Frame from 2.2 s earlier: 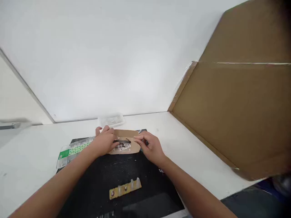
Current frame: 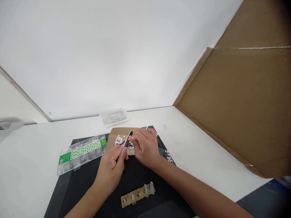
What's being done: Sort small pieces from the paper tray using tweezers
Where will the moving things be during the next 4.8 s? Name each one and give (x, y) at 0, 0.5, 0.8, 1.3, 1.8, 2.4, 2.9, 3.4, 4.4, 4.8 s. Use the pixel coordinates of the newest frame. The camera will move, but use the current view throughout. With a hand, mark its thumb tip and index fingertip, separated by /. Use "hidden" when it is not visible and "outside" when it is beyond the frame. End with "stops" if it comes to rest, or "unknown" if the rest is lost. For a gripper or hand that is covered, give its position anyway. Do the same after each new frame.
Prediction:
black nail file: (125, 144) (124, 144) (126, 143) (128, 144) (126, 143) (128, 142) (128, 141) (129, 144) (109, 146) (109, 145)
translucent artificial nail tip: (130, 138) (129, 137) (132, 138) (134, 141) (130, 143) (133, 137) (131, 138) (131, 139) (130, 149) (134, 156)
left hand: (127, 149)/(126, 161) (125, 148)/(125, 161) (127, 147)/(126, 160) (128, 151)/(129, 163) (127, 150)/(126, 162) (127, 151)/(129, 159) (125, 152)/(131, 148) (129, 152)/(134, 153) (127, 150)/(133, 151) (134, 159)/(137, 157)
right hand: (133, 135)/(136, 144) (132, 134)/(136, 142) (134, 136)/(137, 140) (136, 138)/(137, 142) (133, 139)/(135, 143) (134, 138)/(136, 143) (132, 139)/(135, 145) (133, 138)/(136, 144) (134, 148)/(138, 154) (135, 156)/(144, 164)

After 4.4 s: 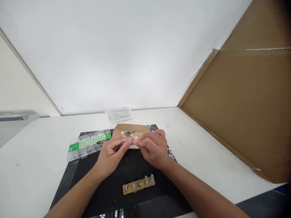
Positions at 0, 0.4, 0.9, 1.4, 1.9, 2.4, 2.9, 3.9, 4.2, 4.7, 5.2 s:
translucent artificial nail tip: (133, 140) (136, 147) (128, 157) (126, 181) (126, 189) stops
left hand: (131, 141)/(136, 142) (136, 148)/(139, 147) (129, 158)/(130, 165) (119, 154)/(119, 167) (119, 162)/(119, 171) (121, 162)/(119, 171) (123, 162)/(117, 171) (124, 163)/(118, 170) (123, 165)/(123, 168) (122, 202)/(129, 191) (124, 198)/(131, 188)
right hand: (137, 140)/(140, 145) (137, 147)/(145, 154) (128, 157)/(128, 155) (125, 191)/(127, 180) (124, 198)/(127, 187) (124, 199)/(127, 188) (123, 198)/(126, 186) (128, 207)/(124, 180) (130, 155)/(135, 157) (134, 149)/(138, 154) (137, 147)/(143, 154)

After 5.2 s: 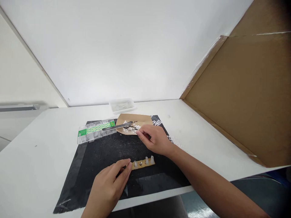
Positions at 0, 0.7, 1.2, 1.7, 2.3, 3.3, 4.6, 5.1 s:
clear sheet of white adhesive tabs: (174, 142) (174, 142) (174, 142) (174, 142) (174, 142) (180, 147) (180, 130) hidden
left hand: (127, 172)/(133, 165) (129, 168)/(134, 164) (127, 171)/(133, 162) (129, 173)/(130, 163) (130, 126)/(134, 124) (126, 131)/(118, 115) (123, 131)/(123, 122) (123, 133)/(119, 129)
right hand: (138, 132)/(144, 138) (138, 135)/(145, 140) (138, 133)/(144, 139) (139, 130)/(142, 135) (147, 119)/(146, 122) (195, 167)/(180, 150) (167, 142)/(163, 141) (163, 141)/(162, 142)

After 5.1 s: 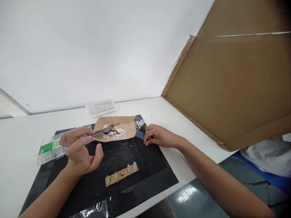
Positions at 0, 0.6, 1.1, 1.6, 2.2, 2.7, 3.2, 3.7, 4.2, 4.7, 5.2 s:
brown paper tray: (115, 129) (115, 129) (115, 129) (115, 129) (115, 129) (113, 126) (111, 123) stops
left hand: (98, 142)/(88, 141) (100, 143)/(91, 141) (100, 142)/(92, 141) (99, 141)/(94, 138) (100, 138)/(103, 134) (100, 142)/(102, 138) (100, 144)/(103, 139) (100, 145)/(102, 139) (98, 144)/(100, 137) (75, 127)/(74, 122) (79, 128)/(72, 120)
right hand: (145, 144)/(145, 144) (146, 140)/(147, 142) (126, 126)/(125, 127) (132, 118)/(134, 120) (139, 132)/(141, 132) (135, 140)/(133, 140) (132, 145)/(130, 145) (133, 142)/(133, 145) (133, 125)/(134, 128) (135, 120)/(136, 127) (124, 130)/(126, 130)

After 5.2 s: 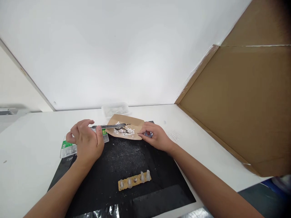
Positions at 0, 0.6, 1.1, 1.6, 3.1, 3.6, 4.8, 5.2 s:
left hand: (98, 128)/(94, 121) (107, 131)/(105, 136) (113, 143)/(116, 143) (113, 140)/(114, 144) (114, 140)/(113, 144) (112, 138)/(111, 141) (116, 134)/(116, 134) (116, 138)/(119, 139)
right hand: (139, 135)/(140, 136) (142, 128)/(141, 128) (141, 132)/(144, 133) (141, 134)/(144, 135) (144, 131)/(147, 133) (146, 129)/(148, 130) (159, 122)/(161, 126) (159, 128)/(158, 125)

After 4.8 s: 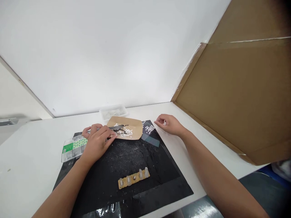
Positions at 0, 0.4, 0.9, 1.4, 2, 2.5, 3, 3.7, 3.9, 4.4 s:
clear sheet of white adhesive tabs: (165, 130) (165, 128) (170, 127) (174, 142) (185, 183) (157, 156) (120, 138) (127, 134) (127, 133) (122, 137)
left hand: (113, 135)/(114, 135) (114, 139)/(117, 140) (119, 147)/(117, 147) (118, 143)/(117, 144) (118, 143)/(116, 143) (118, 146)/(123, 142) (119, 142)/(117, 140) (122, 145)/(122, 136) (125, 149)/(127, 145) (126, 148)/(125, 142)
right hand: (155, 121)/(158, 124) (155, 127)/(154, 124) (164, 129)/(166, 122) (165, 147)/(164, 130) (196, 209)/(186, 193) (165, 143)/(163, 145) (134, 143)/(131, 146) (134, 136)/(134, 140) (133, 136)/(133, 140) (133, 139)/(134, 141)

